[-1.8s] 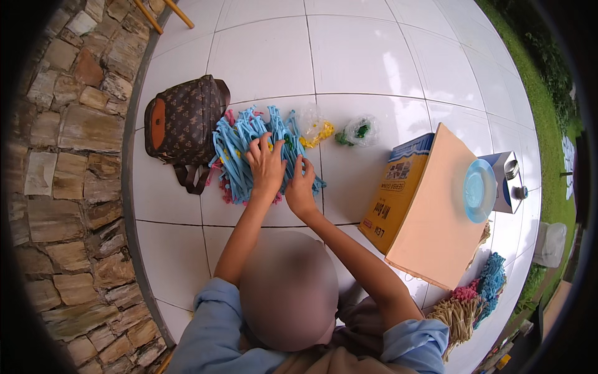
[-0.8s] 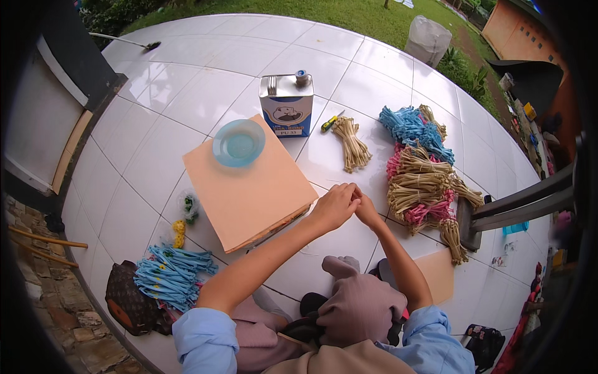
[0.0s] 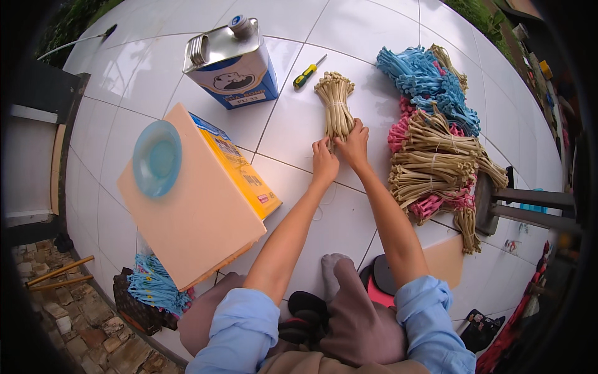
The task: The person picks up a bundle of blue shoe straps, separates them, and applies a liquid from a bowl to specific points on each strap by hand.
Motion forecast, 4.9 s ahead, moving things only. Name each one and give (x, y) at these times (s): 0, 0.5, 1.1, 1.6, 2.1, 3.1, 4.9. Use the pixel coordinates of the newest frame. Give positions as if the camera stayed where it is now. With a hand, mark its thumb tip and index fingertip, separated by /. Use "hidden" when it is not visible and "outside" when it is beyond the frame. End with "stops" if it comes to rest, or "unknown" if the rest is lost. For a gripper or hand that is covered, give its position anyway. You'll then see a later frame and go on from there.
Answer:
bundle of tan shoe straps: (336, 106) (344, 151) (348, 151) (356, 175) stops
bundle of blue shoe straps: (455, 113) (455, 113) (455, 113) (455, 113) (455, 119) (178, 337) (147, 316)
left hand: (331, 152)/(327, 137) (338, 149)/(325, 151) (347, 149)/(342, 141) (428, 116)/(423, 89) (431, 129)/(438, 114) (184, 150)/(298, 157) (123, 291)/(176, 221)
right hand: (335, 139)/(358, 117) (345, 179)/(369, 153) (362, 174)/(382, 143) (456, 124)/(464, 103) (447, 128)/(460, 97) unknown

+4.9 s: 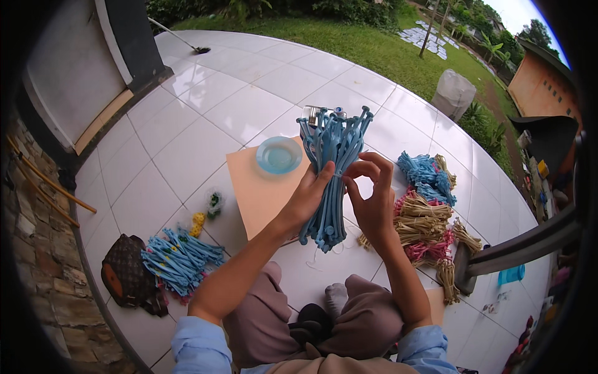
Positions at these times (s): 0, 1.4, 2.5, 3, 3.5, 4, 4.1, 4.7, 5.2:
bundle of blue shoe straps: (332, 176) (317, 186) (317, 184) (314, 186) (322, 188) (330, 192) (337, 195) (343, 204) (365, 227)
left hand: (330, 161)/(338, 163) (326, 172)/(332, 171) (323, 171)/(325, 166) (322, 167)/(329, 178) (312, 159)/(336, 186) (341, 193)/(342, 192) (348, 196)/(346, 191) (352, 201)/(350, 209) (359, 221)/(357, 220)
right hand: (344, 180)/(364, 156) (333, 187)/(354, 166) (370, 172)/(384, 154) (335, 182)/(362, 169) (367, 173)/(382, 165) (359, 183)/(378, 171) (356, 184)/(378, 172) (380, 196)/(389, 193) (363, 214)/(382, 216)

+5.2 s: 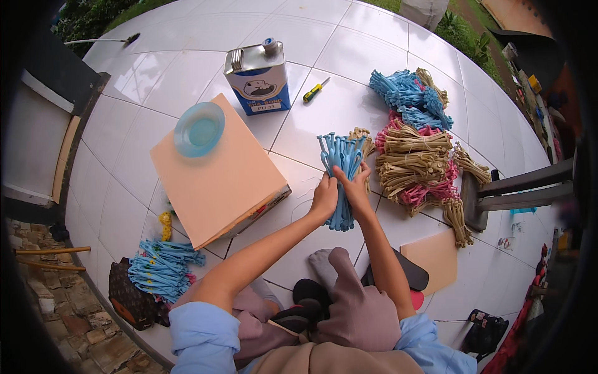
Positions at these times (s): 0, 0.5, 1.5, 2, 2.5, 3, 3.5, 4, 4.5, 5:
bundle of blue shoe straps: (341, 180) (340, 185) (324, 170) (322, 170) (319, 180) stops
single blue Y-shaped shoe strap: hidden hidden hidden hidden (354, 153) (364, 101) (377, 31) (387, 25) (409, 52) (415, 63)
left hand: (332, 173)/(332, 170) (333, 188)/(327, 192) (330, 178)/(320, 159) (327, 198)/(315, 173) (340, 167)/(335, 149) (350, 122)/(344, 99) (365, 113)/(350, 65) (360, 78)/(344, 73) (386, 100)/(367, 101) (364, 107)/(348, 111)
right hand: (333, 166)/(362, 160) (331, 178)/(370, 166) (378, 165)/(387, 148) (329, 174)/(343, 158) (351, 169)/(371, 153) (354, 108)/(384, 81) (384, 10)/(420, 15) outside (427, 29)/(418, 36) (409, 58)/(419, 50)

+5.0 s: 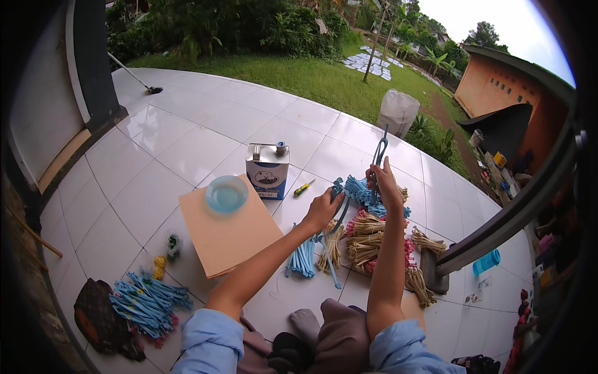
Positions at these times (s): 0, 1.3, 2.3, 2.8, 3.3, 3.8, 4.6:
single blue Y-shaped shoe strap: (377, 166) (288, 104) (269, 133) (268, 226) (251, 233) (247, 239) (292, 200)
left hand: (343, 195)/(331, 198) (233, 94)/(234, 102) (222, 141)/(233, 155) (218, 238)/(176, 197) (238, 251)/(230, 249) (243, 241)/(243, 244) (245, 204)/(240, 198)
right hand: (373, 164)/(382, 157) (297, 119)/(319, 84) (267, 151)/(273, 138) (281, 237)/(273, 205) (277, 220)/(290, 175) (244, 234)/(232, 224) (297, 179)/(290, 179)

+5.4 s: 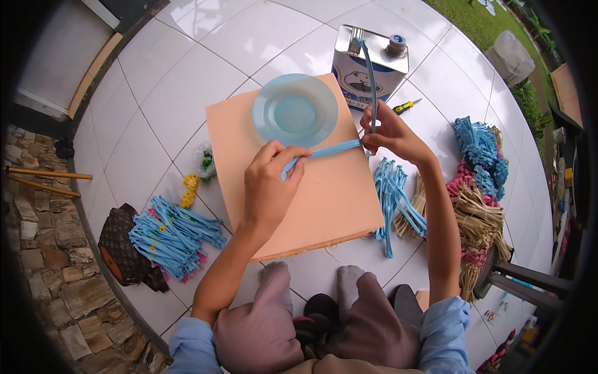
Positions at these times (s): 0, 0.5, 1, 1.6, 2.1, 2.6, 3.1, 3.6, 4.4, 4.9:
single blue Y-shaped shoe strap: (365, 142) (362, 138) (361, 140) (361, 139) (364, 142) (373, 208) (362, 291) (357, 276) (304, 322) (274, 311)
left hand: (298, 160)/(304, 152) (292, 168)/(313, 154) (291, 172)/(315, 155) (301, 177)/(316, 155) (335, 181)/(322, 155) (364, 217)/(351, 202) (328, 324)/(308, 310) (353, 281)/(361, 257) (313, 321)/(298, 306) (298, 318)/(273, 307)
right hand: (363, 140)/(366, 122) (358, 127)/(360, 114) (359, 124)/(351, 105) (357, 127)/(357, 99) (364, 132)/(371, 113) (374, 207)/(394, 189) (370, 271)/(430, 227) (374, 293)/(421, 251) (326, 334)/(344, 308) (348, 306)/(380, 276)

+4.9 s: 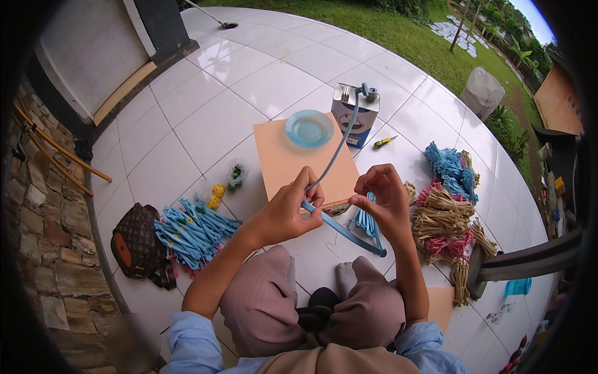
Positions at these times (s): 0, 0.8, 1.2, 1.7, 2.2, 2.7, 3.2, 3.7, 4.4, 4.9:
single blue Y-shaped shoe strap: (307, 204) (297, 186) (327, 143) (345, 174) (348, 170) (366, 177) (376, 183) (377, 170) (349, 150) (350, 150)
left hand: (321, 214)/(308, 196) (312, 185)/(299, 177) (347, 129)/(326, 134) (360, 168)/(345, 171) (363, 161)/(345, 165) (352, 145)/(351, 146) (339, 140)/(347, 133) (318, 159)/(308, 148) (299, 167)/(318, 158) (297, 167)/(319, 158)
right hand: (349, 196)/(363, 177) (379, 169)/(379, 181) (383, 147)/(387, 156) (370, 188)/(379, 188) (379, 174)/(379, 166) (368, 176)/(364, 164) (381, 187)/(390, 182) (381, 174)/(387, 160) (348, 149)/(350, 139) (348, 149)/(349, 141)

